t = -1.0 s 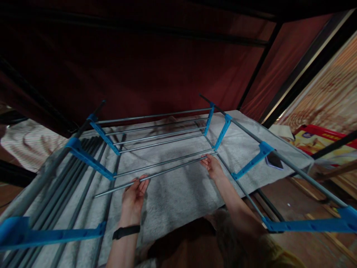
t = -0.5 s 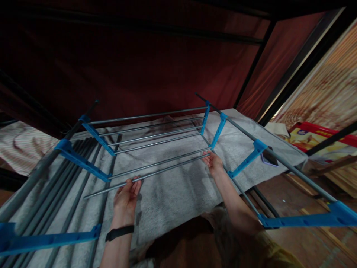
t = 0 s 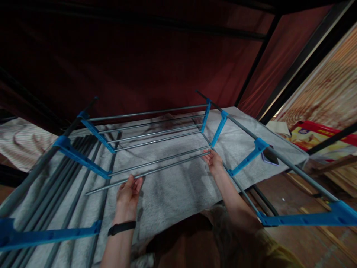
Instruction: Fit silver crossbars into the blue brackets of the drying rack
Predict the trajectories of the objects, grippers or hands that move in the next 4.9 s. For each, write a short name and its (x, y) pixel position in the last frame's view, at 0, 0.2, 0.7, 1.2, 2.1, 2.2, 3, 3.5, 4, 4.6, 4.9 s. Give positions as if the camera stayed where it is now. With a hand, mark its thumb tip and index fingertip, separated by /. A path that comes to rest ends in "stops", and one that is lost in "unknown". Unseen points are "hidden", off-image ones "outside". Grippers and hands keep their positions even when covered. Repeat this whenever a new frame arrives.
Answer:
silver metal crossbar: (157, 170) (157, 170) (159, 170) (168, 166) (181, 164) (182, 164) (184, 161) (185, 159) (189, 159) stops
left hand: (134, 178)/(132, 179) (135, 177)/(133, 178) (139, 175)/(139, 177) (138, 175)/(138, 177) (122, 182)/(124, 180) (124, 181)/(126, 180) (136, 175)/(135, 180) (142, 174)/(141, 177) (147, 173)/(144, 174) (150, 173)/(148, 177) (148, 171)/(149, 176)
right hand: (210, 151)/(210, 151) (210, 151)/(210, 151) (209, 151)/(209, 151) (210, 152)/(210, 151) (213, 154)/(213, 152) (212, 154)/(212, 152) (202, 156)/(203, 154) (198, 155)/(199, 155) (196, 154)/(199, 156) stops

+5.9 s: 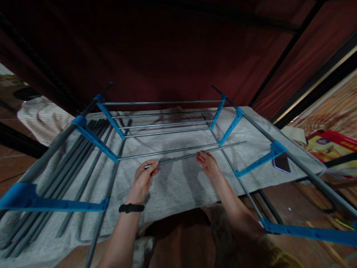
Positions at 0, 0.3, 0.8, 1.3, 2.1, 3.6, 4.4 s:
silver metal crossbar: (196, 154) (195, 155) (194, 156) (200, 154) (184, 157) (153, 157) (140, 157)
left hand: (159, 164)/(156, 163) (157, 162)/(154, 163) (159, 160)/(157, 163) (150, 161)/(148, 162) unknown

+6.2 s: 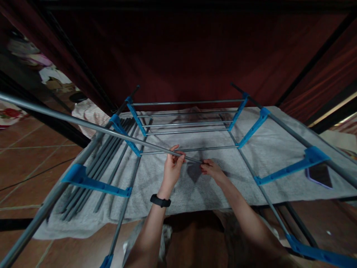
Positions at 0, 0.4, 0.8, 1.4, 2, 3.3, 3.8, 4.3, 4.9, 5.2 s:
silver metal crossbar: (144, 143) (143, 137) (142, 132) (143, 133) (144, 127) (153, 118) (186, 105) (202, 133) (186, 143) (185, 149)
left hand: (184, 156)/(179, 147) (187, 158)/(182, 148) (188, 160)/(186, 152) (188, 160)/(185, 151) (189, 160)/(185, 149) (182, 160)/(179, 147) (166, 160)/(168, 157) (153, 166)/(158, 161) (149, 167)/(155, 164) (151, 166)/(155, 164)
right hand: (202, 166)/(201, 164) (199, 169)/(199, 168) (197, 170)/(196, 169) (197, 171)/(195, 169) (195, 172)/(194, 171) (198, 164)/(196, 161) (213, 153)/(212, 152) (217, 151)/(215, 150) (221, 150)/(220, 148) (223, 151)/(223, 147)

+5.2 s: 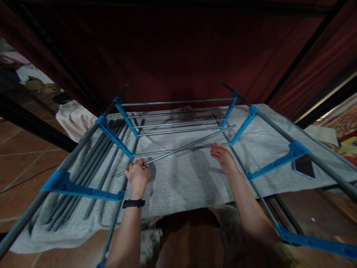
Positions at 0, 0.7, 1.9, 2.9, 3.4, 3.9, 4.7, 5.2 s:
silver metal crossbar: (178, 149) (177, 157) (182, 158) (182, 156) (183, 156) (184, 155) (185, 155) (187, 154)
left hand: (143, 168)/(148, 165) (145, 167)/(148, 164) (143, 168)/(146, 165) (134, 162)/(128, 159) (135, 161)/(134, 160) (138, 160)/(137, 159) (154, 159)/(152, 159) (156, 160)/(155, 158)
right hand: (215, 149)/(215, 145) (227, 145)/(226, 145) (238, 149)/(235, 148) (242, 150)/(239, 149) (236, 149)/(236, 148) (228, 149)/(229, 148) (219, 149)/(220, 148) (215, 150)/(216, 150)

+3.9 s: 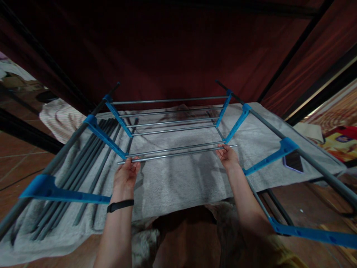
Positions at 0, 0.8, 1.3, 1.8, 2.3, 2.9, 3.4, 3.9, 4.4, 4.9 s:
silver metal crossbar: (180, 154) (181, 154) (182, 153) (183, 153) (183, 153) (184, 153) (185, 153) (189, 152) (187, 154) (180, 157)
left hand: (132, 160)/(131, 160) (148, 160)/(147, 159) (151, 160)/(149, 158) (154, 160)/(153, 158) (144, 158)/(146, 158) (127, 161)/(134, 160) (128, 159)/(135, 159) (138, 158)/(142, 158) (158, 159)/(156, 158) (173, 160)/(170, 158)
right hand: (223, 147)/(224, 146) (214, 148)/(216, 146) (210, 149)/(211, 148) (205, 149)/(207, 150) (206, 149)/(207, 150) (207, 149)/(209, 149) (206, 149)/(208, 150) (202, 151)/(203, 151) (199, 153)/(201, 152) (193, 156)/(195, 154)

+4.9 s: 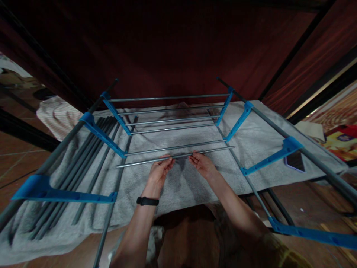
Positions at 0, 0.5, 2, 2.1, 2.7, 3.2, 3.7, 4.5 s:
silver metal crossbar: (180, 156) (171, 159) (184, 153) (186, 153) (192, 151) (192, 151) (192, 150) (184, 150)
left hand: (172, 159)/(169, 156) (178, 161)/(176, 157) (154, 156)/(154, 156) (151, 156)/(152, 155) (135, 157)/(142, 156) (137, 156)/(141, 155) (137, 156)/(142, 155) (131, 156)/(135, 157)
right hand: (193, 155)/(195, 153) (187, 157)/(188, 155) (199, 153)/(199, 150) (200, 152)/(200, 150) (204, 150)/(205, 148) (205, 150)/(206, 148) (205, 150)/(205, 148) (212, 147)/(213, 146)

